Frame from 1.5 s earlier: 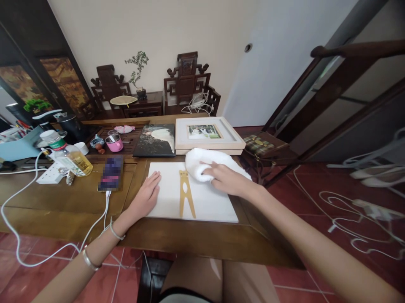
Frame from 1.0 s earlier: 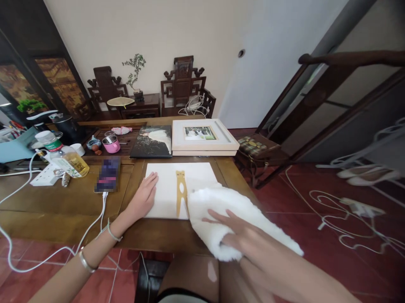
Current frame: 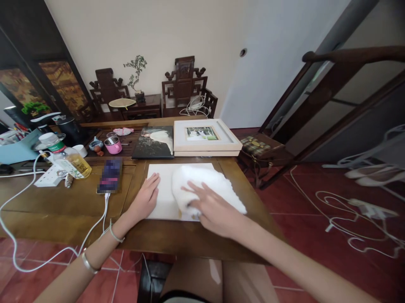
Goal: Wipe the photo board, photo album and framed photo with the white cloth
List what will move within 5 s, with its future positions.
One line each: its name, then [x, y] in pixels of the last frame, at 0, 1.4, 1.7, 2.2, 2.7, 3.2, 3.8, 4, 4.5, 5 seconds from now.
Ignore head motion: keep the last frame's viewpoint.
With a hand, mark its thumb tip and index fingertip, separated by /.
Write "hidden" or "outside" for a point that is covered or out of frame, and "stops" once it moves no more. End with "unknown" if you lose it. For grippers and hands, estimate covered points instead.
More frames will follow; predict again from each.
white fluffy cloth: [202, 190] [194, 215] [190, 177] [186, 214] [180, 167] [198, 168] [211, 169] [224, 194] [214, 175] [233, 215]
left hand: [158, 189]/[163, 178] [157, 189]/[164, 178] [159, 188]/[164, 178] [154, 182]/[159, 174] [161, 189]/[164, 179] [160, 190]/[163, 179] [163, 193]/[163, 177] stops
right hand: [205, 213]/[187, 209] [184, 245]/[178, 244] [178, 197]/[172, 192] [181, 246]/[173, 247] [174, 177]/[164, 180] [194, 174]/[183, 176] [214, 185]/[198, 185] [239, 220]/[218, 220] [224, 192]/[206, 193] [257, 250]/[231, 253]

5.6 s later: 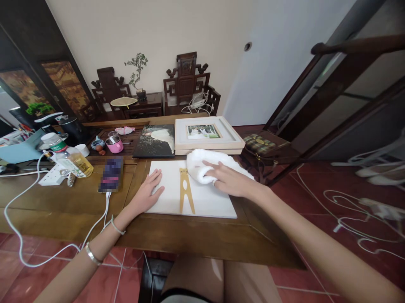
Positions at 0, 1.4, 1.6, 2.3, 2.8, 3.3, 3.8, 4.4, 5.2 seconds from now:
white fluffy cloth: [213, 167] [230, 206] [214, 173] [226, 202] [202, 190] [198, 183] [199, 209] [182, 177] [172, 165]
left hand: [164, 187]/[166, 174] [160, 186]/[163, 174] [160, 186]/[163, 174] [160, 185]/[163, 174] [160, 186]/[163, 174] [160, 186]/[163, 174] [159, 186]/[164, 174] [156, 179]/[159, 170] [161, 186]/[165, 175]
right hand: [218, 181]/[202, 180] [250, 236]/[225, 234] [224, 189]/[207, 187] [248, 231]/[220, 225] [204, 214]/[185, 209] [199, 202]/[181, 197] [194, 240]/[181, 235] [175, 199]/[164, 195] [167, 169]/[160, 174]

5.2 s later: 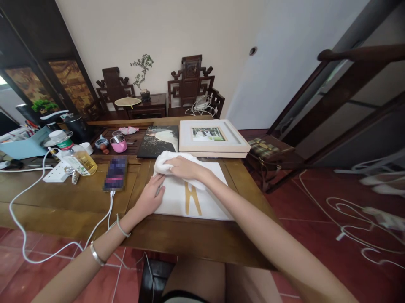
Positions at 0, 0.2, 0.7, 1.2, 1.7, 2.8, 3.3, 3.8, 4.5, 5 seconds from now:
white fluffy cloth: [177, 166] [177, 163] [229, 179] [221, 176] [233, 205] [242, 224] [215, 165] [238, 220] [210, 197] [202, 175]
right hand: [172, 170]/[164, 175] [170, 165]/[163, 168] [238, 198]/[220, 191] [230, 189]/[213, 184] [252, 230]/[226, 223] [266, 265]/[239, 261] [218, 174]/[205, 171] [258, 254]/[232, 249] [214, 226]/[193, 219] [198, 192]/[184, 185]

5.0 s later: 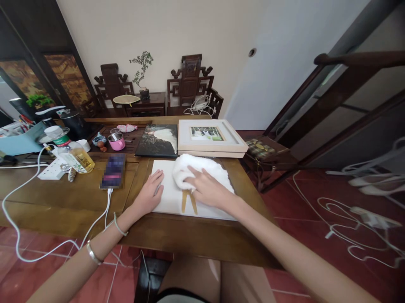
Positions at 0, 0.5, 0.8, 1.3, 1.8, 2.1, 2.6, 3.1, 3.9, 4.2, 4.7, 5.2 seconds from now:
white fluffy cloth: [201, 174] [206, 214] [200, 183] [199, 217] [191, 176] [185, 209] [181, 164] [208, 168] [216, 173] [222, 182] [223, 184] [231, 203]
left hand: [163, 186]/[167, 175] [163, 186]/[168, 175] [163, 186]/[167, 175] [162, 186]/[168, 175] [162, 183]/[166, 172] [159, 177]/[162, 168] [163, 184]/[169, 176] stops
right hand: [196, 190]/[182, 184] [206, 246]/[186, 237] [195, 202]/[180, 195] [193, 252]/[179, 242] [182, 198]/[171, 190] [179, 242]/[167, 234] [174, 174]/[166, 175] [202, 167]/[192, 165] [220, 189]/[207, 190] [225, 202]/[211, 202] [227, 201]/[213, 202] [236, 229]/[221, 229]

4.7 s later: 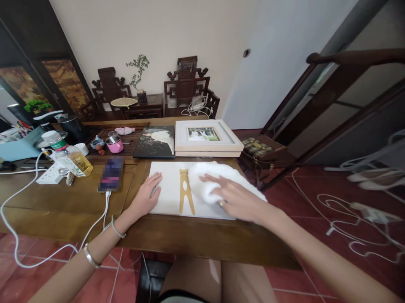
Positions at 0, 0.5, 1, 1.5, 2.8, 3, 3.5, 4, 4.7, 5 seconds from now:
white fluffy cloth: [220, 183] [228, 203] [217, 176] [227, 200] [202, 178] [196, 168] [206, 216] [191, 176] [187, 173] [194, 209]
right hand: [223, 201]/[210, 202] [233, 228]/[218, 229] [219, 189]/[207, 191] [235, 220]/[219, 222] [199, 192]/[187, 192] [190, 178]/[180, 177] [204, 247]/[189, 245] [181, 194]/[173, 191] [176, 189]/[168, 185] [188, 239]/[177, 235]

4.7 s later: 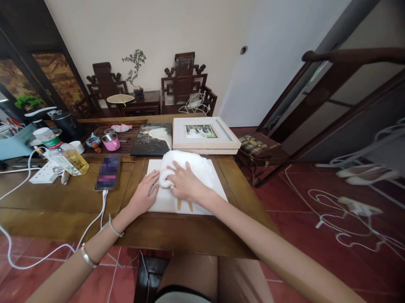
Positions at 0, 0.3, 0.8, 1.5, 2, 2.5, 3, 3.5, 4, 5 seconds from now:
white fluffy cloth: [185, 171] [192, 206] [185, 176] [185, 169] [192, 166] [231, 213] [211, 165] [231, 214] [199, 172] [193, 183]
right hand: [174, 187]/[166, 183] [187, 236]/[176, 233] [173, 195]/[165, 190] [177, 169]/[170, 173] [185, 165]/[178, 167] [240, 237]/[228, 239] [207, 171]/[198, 172] [242, 239]/[226, 235] [191, 184]/[182, 185] [182, 201]/[175, 199]

